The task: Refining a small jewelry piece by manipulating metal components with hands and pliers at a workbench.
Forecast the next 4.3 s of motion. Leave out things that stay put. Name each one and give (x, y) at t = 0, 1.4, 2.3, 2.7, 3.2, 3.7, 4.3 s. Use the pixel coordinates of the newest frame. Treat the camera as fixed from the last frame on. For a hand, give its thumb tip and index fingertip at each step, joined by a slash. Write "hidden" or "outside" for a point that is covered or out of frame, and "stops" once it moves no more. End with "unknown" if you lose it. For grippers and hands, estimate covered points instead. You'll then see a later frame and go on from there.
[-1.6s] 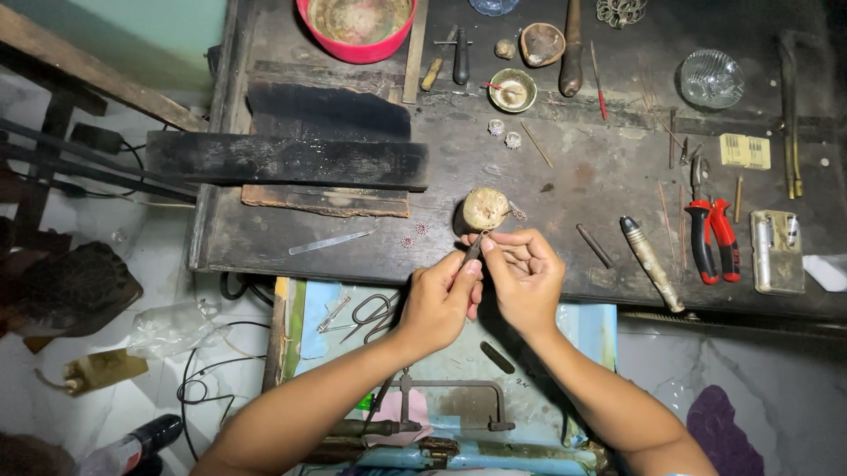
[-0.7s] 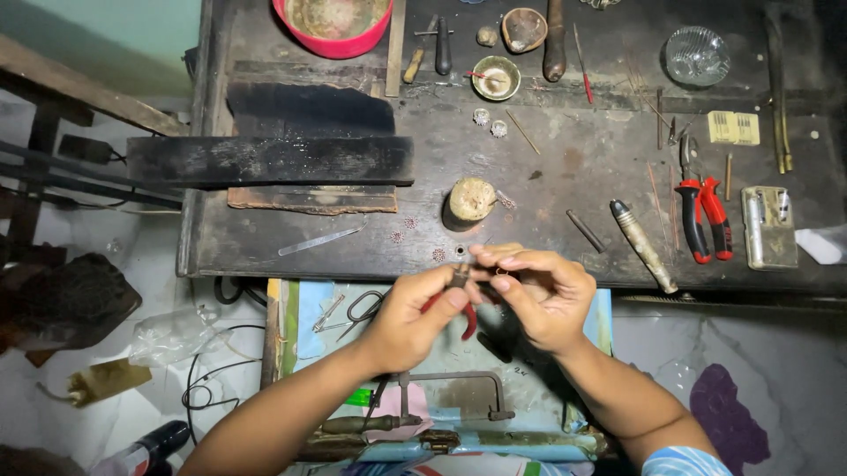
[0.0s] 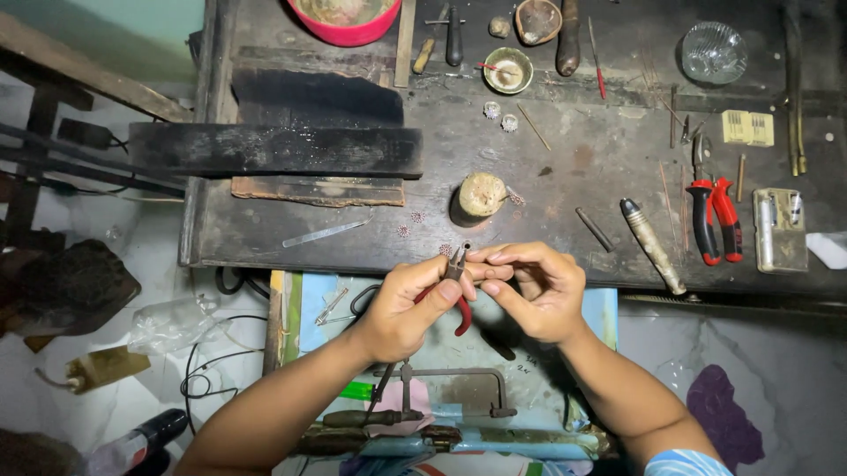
small red-handled pliers: (453, 278) (452, 270) (444, 255) stops
small metal jewelry piece: (479, 282) (486, 259) (471, 256) (474, 264) stops
left hand: (464, 277)/(482, 301) (464, 267)/(481, 287) (465, 264)/(466, 248) (474, 270)/(474, 256) (471, 269)/(470, 254) (476, 274)/(473, 257) (472, 272)/(477, 259)
right hand: (485, 284)/(496, 262) (493, 262)/(493, 253) (490, 258)/(494, 249) (486, 262)/(487, 262) (486, 263)/(487, 250) stops

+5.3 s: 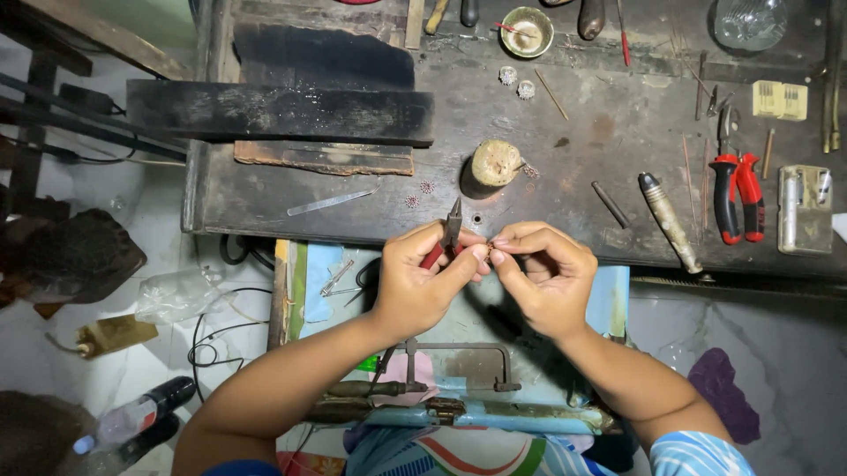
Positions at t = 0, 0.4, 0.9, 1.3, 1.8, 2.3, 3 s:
small red-handled pliers: (450, 233) (447, 231) (449, 229) (450, 228) (445, 225) (435, 213) (445, 221)
small metal jewelry piece: (488, 247) (487, 245) (489, 245) (490, 248) (484, 236) (468, 222) (488, 213)
left hand: (484, 251)/(485, 242) (479, 250)/(484, 241) (480, 252)/(485, 241) (480, 253)/(487, 239) (479, 242)/(482, 227) (457, 230)/(468, 220) (450, 225)/(458, 213)
right hand: (492, 250)/(500, 249) (492, 250)/(499, 248) (494, 252)/(502, 248) (497, 248)/(506, 248) (490, 237)/(486, 235) (475, 222)/(472, 223) (496, 210)/(490, 208)

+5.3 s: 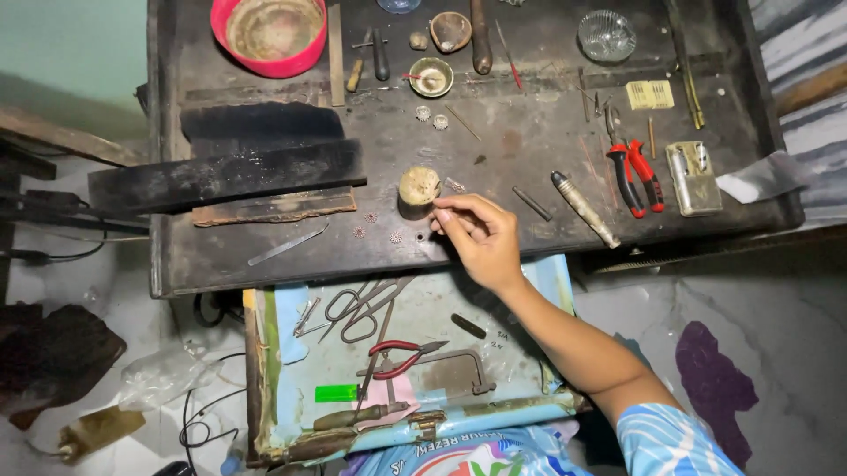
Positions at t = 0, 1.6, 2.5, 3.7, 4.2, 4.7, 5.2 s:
small metal jewelry piece: (434, 208) (428, 216) (447, 239) (446, 199) (458, 224) (462, 230) (461, 231)
dark metal shears: (361, 305) (361, 305) (363, 312) (416, 269) (427, 289) stops
right hand: (441, 212)/(435, 200) (437, 221)/(431, 206) (454, 243)/(455, 214) (462, 206)/(456, 206) (466, 225)/(464, 223) (467, 231)/(466, 230) (464, 223)/(465, 227)

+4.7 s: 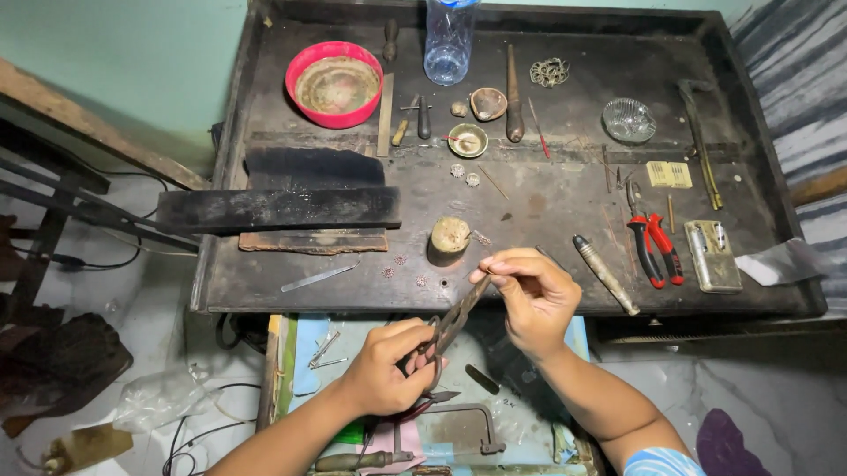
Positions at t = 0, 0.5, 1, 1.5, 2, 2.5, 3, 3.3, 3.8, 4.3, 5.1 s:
small red-handled pliers: (433, 399) (433, 399) (433, 399) (433, 399) (433, 399) (433, 399) (433, 399) (433, 399) (433, 399) (442, 392) (434, 286)
small metal jewelry piece: (491, 272) (489, 273) (490, 275) (491, 278) (493, 277) (495, 279) (493, 277) (498, 272) (478, 272) (482, 274) (464, 272)
dark metal shears: (449, 325) (445, 322) (443, 321) (442, 324) (441, 321) (440, 324) (439, 327) (431, 333) (375, 345) (342, 342) (342, 342)
left hand: (441, 357)/(428, 360) (436, 353)/(424, 359) (433, 352)/(418, 363) (432, 358)/(420, 364) (434, 355)/(418, 365) (440, 358)/(419, 369) (441, 362)/(420, 373) (406, 380)/(402, 373) (367, 382)/(362, 357) (423, 411)/(421, 396) (440, 293)/(459, 292)
right hand: (495, 273)/(494, 272) (492, 266)/(493, 270) (501, 276)/(499, 279) (502, 271)/(501, 282) (507, 269)/(502, 283) (514, 268)/(504, 283) (514, 272)/(501, 282) (510, 267)/(507, 276) (474, 270)/(486, 266) (481, 276)/(489, 251) (470, 268)/(475, 256)

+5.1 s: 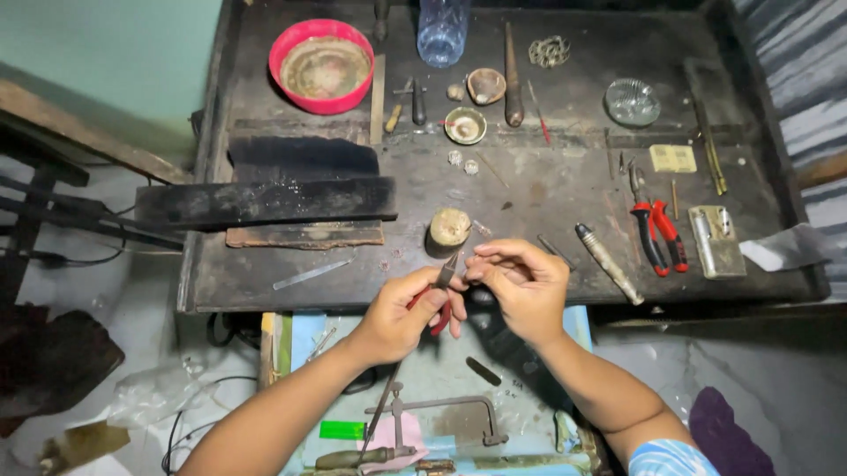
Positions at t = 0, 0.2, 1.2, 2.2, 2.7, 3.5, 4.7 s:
small red-handled pliers: (441, 287) (442, 284) (455, 300) (450, 319) stops
small metal jewelry piece: (467, 266) (462, 266) (470, 294) (473, 316) stops
left hand: (443, 289)/(463, 288) (450, 291)/(467, 291) (457, 308)/(468, 310) (454, 321)/(458, 335) (453, 322)/(456, 338) (457, 323)/(461, 333) (456, 322)/(458, 341)
right hand: (474, 261)/(479, 249) (474, 268)/(480, 242) (473, 295)/(484, 283) (475, 318)/(482, 312) (475, 318)/(482, 311) (477, 320)/(484, 312) (481, 313)/(481, 310)

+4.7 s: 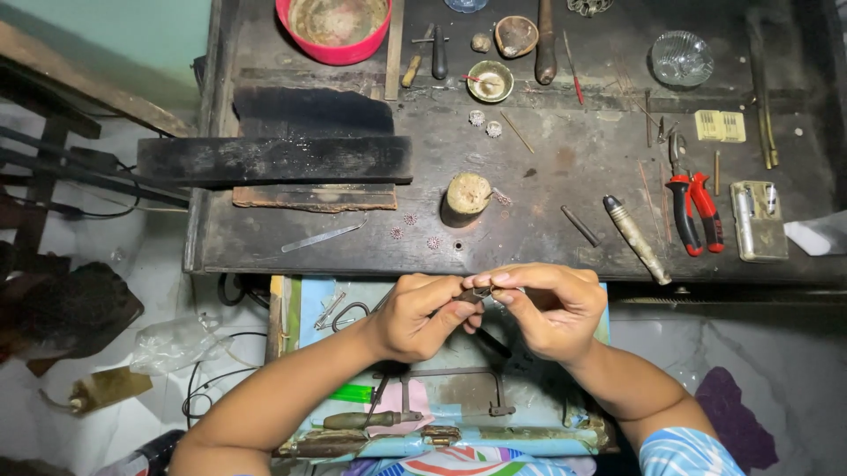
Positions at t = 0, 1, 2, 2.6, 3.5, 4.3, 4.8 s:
left hand: (470, 298)/(471, 317) (468, 295)/(469, 315) (470, 298)/(469, 320) (469, 297)/(466, 320) (469, 295)/(470, 315) (467, 297)/(468, 296) (471, 299)/(479, 291)
right hand: (497, 289)/(498, 286) (500, 289)/(499, 287) (498, 296)/(503, 281) (497, 293)/(502, 289) (496, 290)/(497, 275) (487, 305)/(504, 286) (488, 302)/(497, 296)

